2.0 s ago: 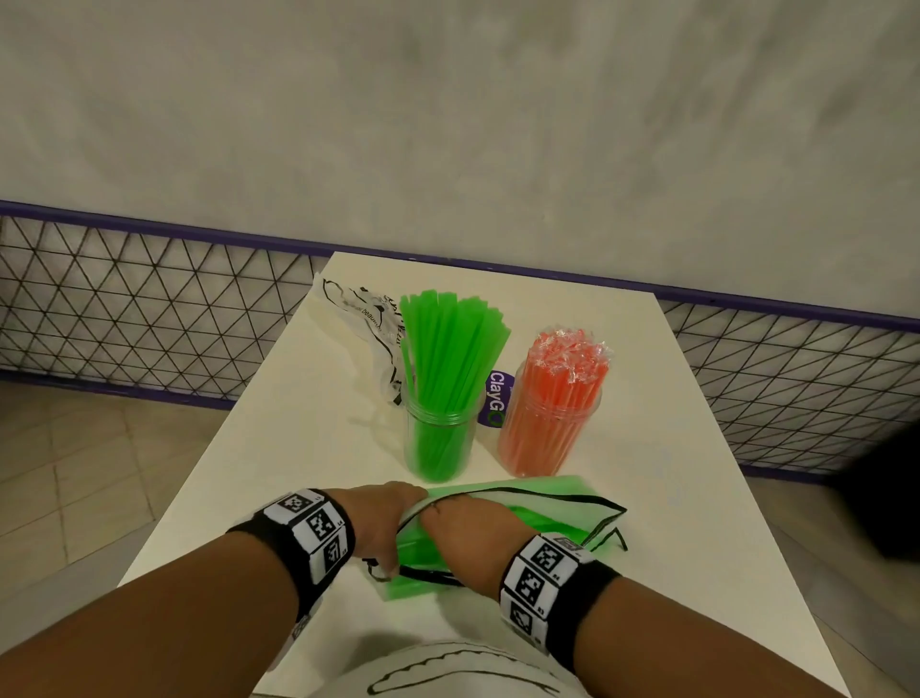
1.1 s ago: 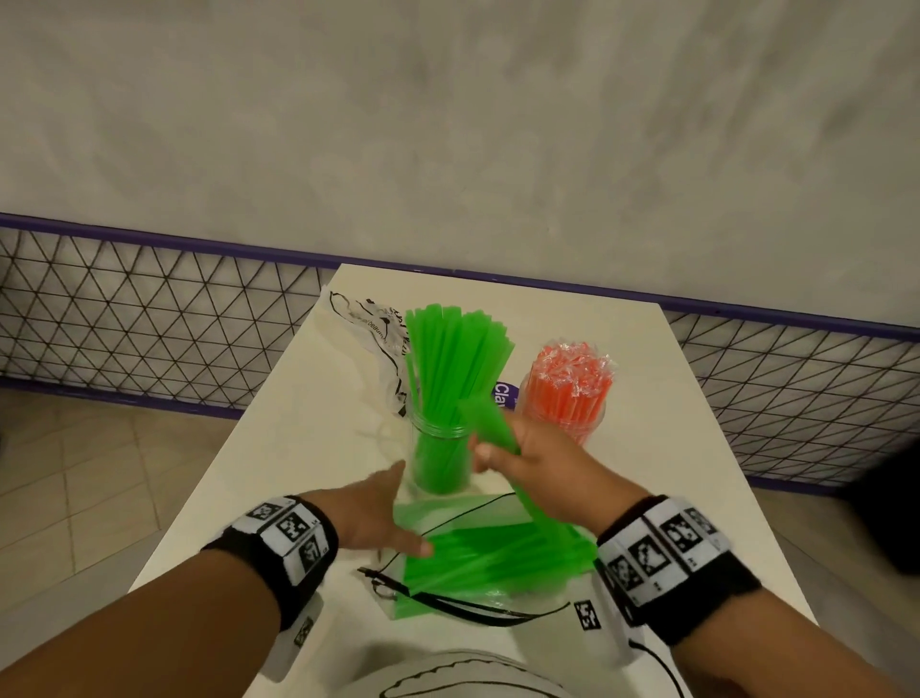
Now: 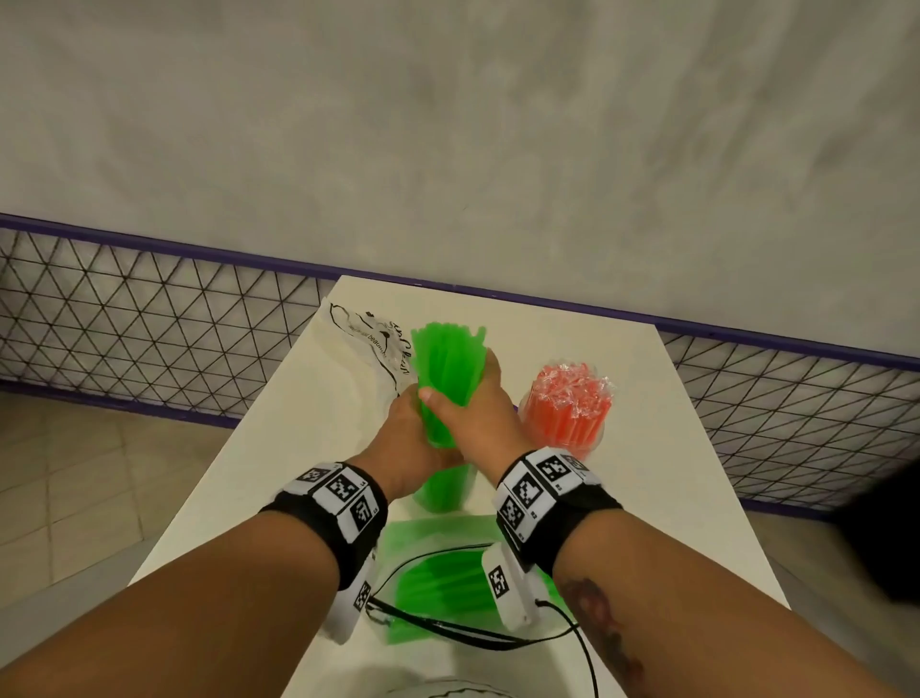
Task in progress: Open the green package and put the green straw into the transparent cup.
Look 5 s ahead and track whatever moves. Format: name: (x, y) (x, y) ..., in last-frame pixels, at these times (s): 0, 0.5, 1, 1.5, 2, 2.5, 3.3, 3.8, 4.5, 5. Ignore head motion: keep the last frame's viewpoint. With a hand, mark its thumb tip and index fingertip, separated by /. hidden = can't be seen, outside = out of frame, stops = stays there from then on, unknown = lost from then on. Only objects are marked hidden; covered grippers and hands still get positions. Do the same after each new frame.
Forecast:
clear plastic straw package with black trim: (467, 581) (467, 581) (467, 581) (467, 581) (467, 581) (495, 579) (505, 583) (483, 587) stops
bunch of green straws: hidden hidden (493, 406) (484, 378) hidden hidden hidden hidden hidden hidden
bunch of green straws: hidden hidden hidden hidden hidden hidden hidden (546, 432) (508, 345) (466, 373)
left hand: (471, 453)/(442, 391) (465, 451)/(456, 402) (480, 454)/(443, 403) (466, 461)/(438, 393) (469, 462)/(417, 386) (415, 585)/(423, 546) (393, 622)/(417, 514) (452, 486)/(382, 383) (477, 453)/(441, 375) (483, 452)/(446, 387)
right hand: (421, 388)/(489, 339) (441, 404)/(474, 375) (488, 366)/(475, 361) (459, 346)/(477, 314) (455, 349)/(465, 307) (459, 593)/(428, 582) (471, 584)/(444, 573) (527, 387)/(520, 381) (502, 310)/(496, 312) (447, 344)/(463, 323)

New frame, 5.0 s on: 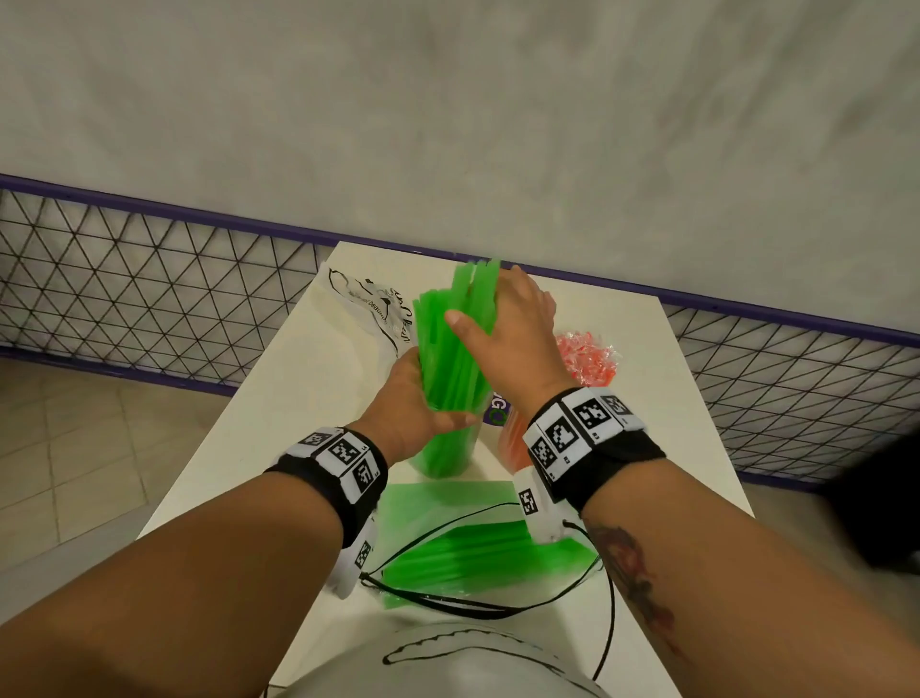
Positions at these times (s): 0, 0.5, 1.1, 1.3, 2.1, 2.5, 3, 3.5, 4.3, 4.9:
clear plastic straw package with black trim: (484, 550) (484, 550) (499, 538) (505, 542) (497, 548) (485, 546) (485, 546) (485, 546) (489, 542) (508, 543)
bunch of green straws: hidden hidden hidden hidden (460, 507) (562, 313) (478, 327) hidden hidden hidden
left hand: (484, 418)/(447, 355) (478, 416)/(445, 355) (414, 568)/(414, 491) (411, 590)/(428, 495) (443, 571)/(423, 483) (445, 347)/(428, 313) (473, 409)/(443, 342) (481, 417)/(435, 353) (438, 480)/(404, 413) (404, 580)/(439, 479)
right hand: (450, 309)/(466, 287) (434, 318)/(430, 281) (466, 590)/(464, 586) (456, 558)/(437, 532) (462, 510)/(447, 501) (551, 263)/(548, 253) (457, 302)/(464, 281) (427, 332)/(425, 281) (444, 533)/(462, 539) (460, 551)/(443, 527)

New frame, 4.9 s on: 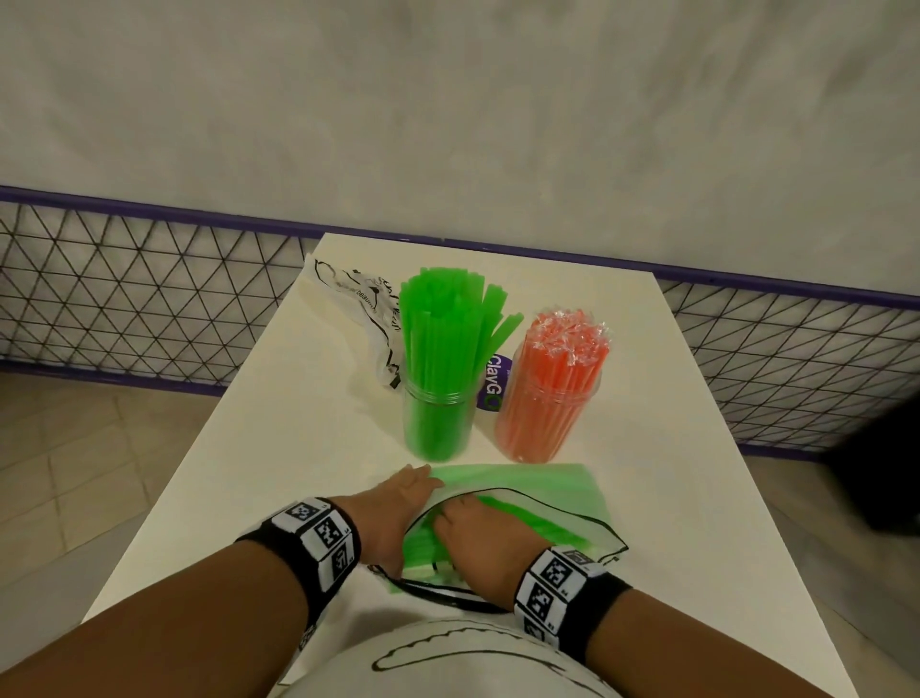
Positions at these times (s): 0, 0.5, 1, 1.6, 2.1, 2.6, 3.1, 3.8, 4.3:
clear plastic straw package with black trim: (506, 530) (501, 533) (468, 525) (468, 525) (468, 525) (468, 525) (468, 525) (468, 525) (498, 508)
bunch of green straws: hidden (447, 505) (575, 276) (470, 316) hidden hidden hidden hidden hidden
left hand: (405, 572)/(436, 468) (426, 587)/(432, 474) (474, 365)/(424, 295) (455, 333)/(428, 303) (471, 400)/(431, 323) (468, 399)/(430, 323) (470, 402)/(445, 329) (474, 404)/(446, 318) (433, 540)/(403, 465)
right hand: (459, 539)/(441, 516) (464, 506)/(441, 500) (557, 237)/(559, 226) (448, 295)/(457, 274) (408, 298)/(407, 233) (412, 308)/(457, 221) (461, 325)/(543, 292) (425, 340)/(503, 278) (463, 581)/(468, 574)

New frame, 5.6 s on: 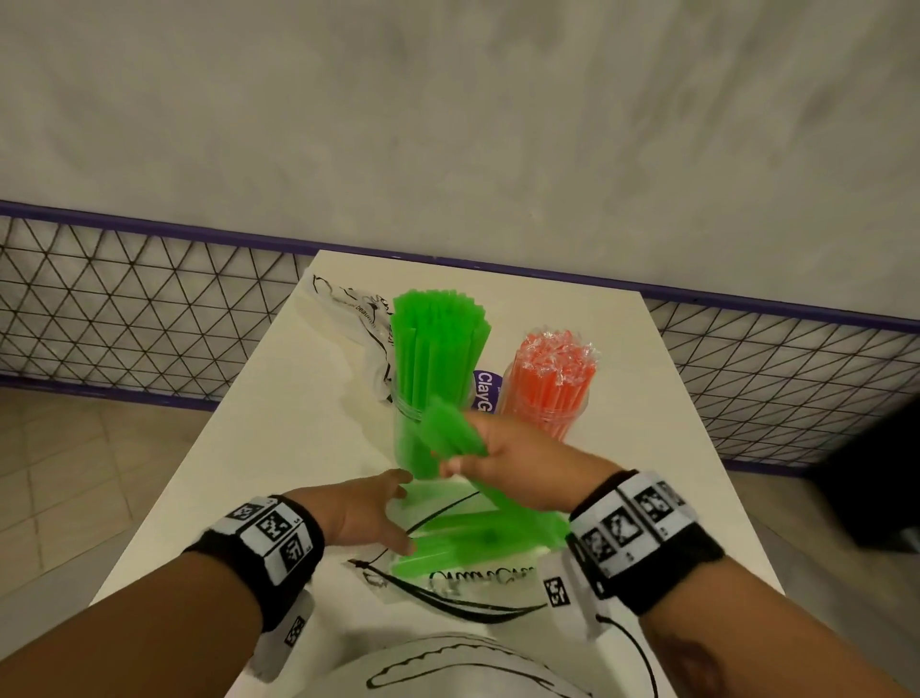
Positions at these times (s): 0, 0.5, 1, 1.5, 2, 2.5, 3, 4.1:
clear plastic straw package with black trim: (467, 554) (464, 543) (464, 543) (464, 543) (464, 543) (464, 543) (464, 543) (505, 546)
transparent cup of green straws: (424, 438) (424, 438) (431, 432) (438, 437) stops
bunch of green straws: (482, 468) (523, 292) (489, 300) (493, 300) (504, 276) (471, 295) hidden hidden
left hand: (415, 544)/(405, 473) (445, 361)/(432, 335) (430, 351)/(430, 335) (443, 420)/(424, 334) (455, 408)/(444, 337) (463, 421)/(438, 323) (464, 420)/(444, 347) (403, 548)/(419, 488)
right hand: (437, 464)/(428, 433) (516, 248)/(518, 232) (480, 261)/(480, 257) (488, 253)/(508, 235) (497, 227)/(516, 207) (442, 311)/(464, 272) (413, 319)/(421, 283) (451, 560)/(445, 529)

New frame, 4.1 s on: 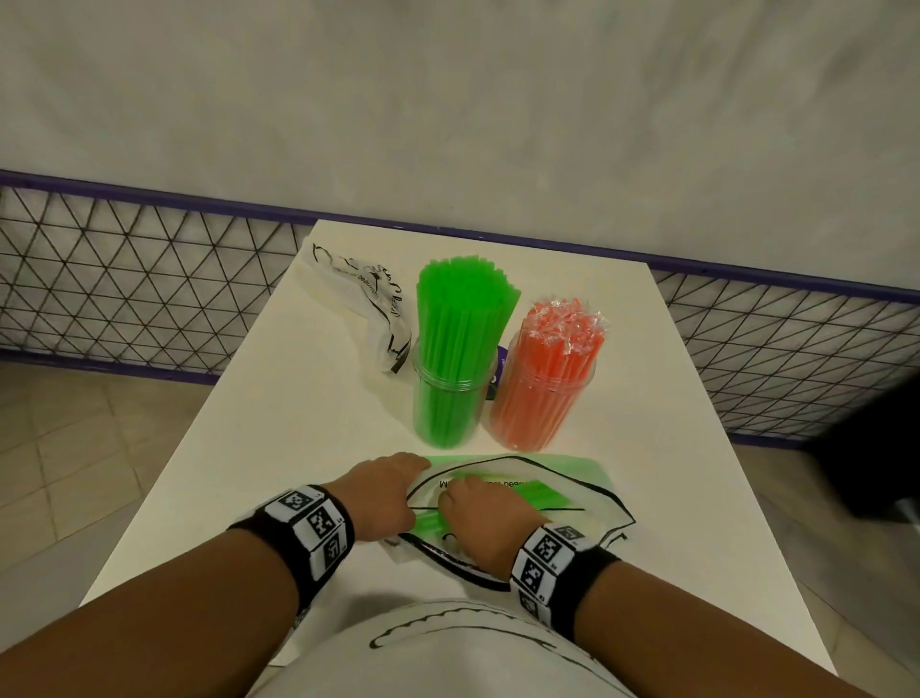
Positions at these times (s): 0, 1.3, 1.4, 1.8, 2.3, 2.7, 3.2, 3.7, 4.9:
clear plastic straw package with black trim: (510, 514) (478, 513) (478, 513) (478, 513) (478, 513) (478, 513) (501, 506) (504, 500) (497, 498)
bunch of green straws: hidden (602, 269) (604, 263) (531, 282) (487, 297) hidden hidden hidden hidden
left hand: (408, 516)/(423, 458) (489, 343)/(451, 293) (479, 337)/(461, 305) (477, 328)/(470, 307) (471, 334)/(459, 297) (446, 337)/(438, 301) (446, 527)/(427, 441) (416, 472)/(410, 468) (416, 507)/(431, 426)
right hand: (456, 528)/(450, 498) (614, 227)/(622, 212) (613, 228)/(621, 214) (526, 247)/(527, 234) (475, 262)/(537, 155) (440, 322)/(437, 272) (457, 548)/(452, 548) (462, 544)/(450, 534) (473, 489)/(470, 479)

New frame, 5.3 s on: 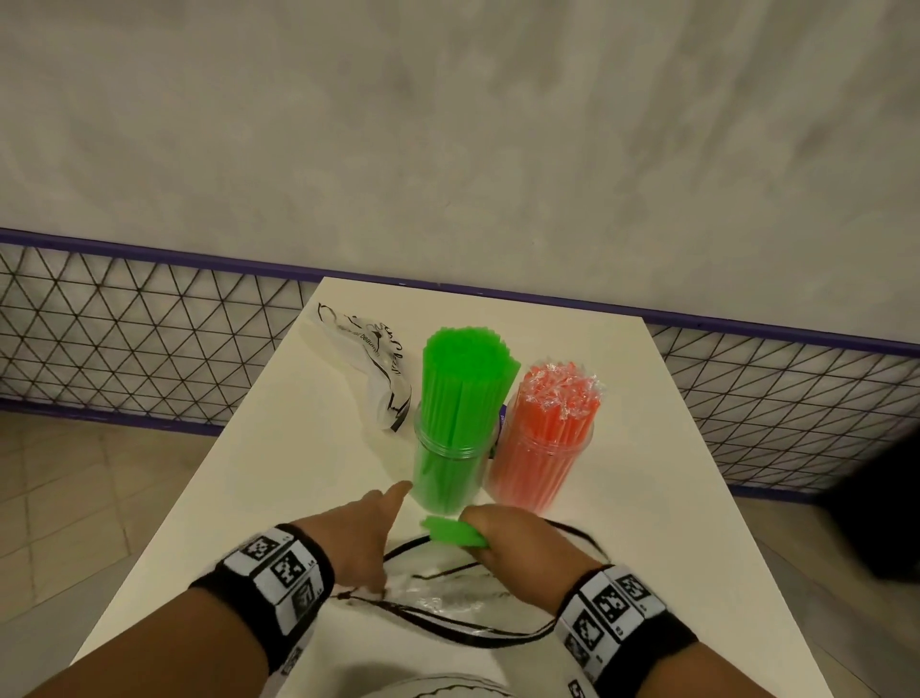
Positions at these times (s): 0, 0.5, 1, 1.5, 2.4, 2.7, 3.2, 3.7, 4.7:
clear plastic straw package with black trim: (474, 587) (486, 606) stops
transparent cup of green straws: (448, 474) (450, 475) (457, 472) (450, 470) (455, 465) (453, 465) (457, 460) (454, 455) (451, 456)
bunch of green straws: (463, 535) (571, 338) (553, 323) (535, 327) (525, 346) (529, 342) (524, 357) (489, 346) hidden
left hand: (384, 588)/(410, 478) (493, 405)/(450, 326) (488, 388)/(473, 359) (472, 379)/(463, 357) (482, 395)/(457, 356) (484, 432)/(467, 377) (483, 438)/(460, 368) (483, 441)/(451, 365) (469, 430)/(427, 360)
right hand: (460, 540)/(459, 547) (555, 295)/(544, 309) (552, 267)/(542, 274) (543, 267)/(534, 271) (529, 295)/(524, 291) (532, 295)/(523, 296) (516, 316)/(508, 321) (460, 252)/(479, 174) (426, 403)/(433, 333)

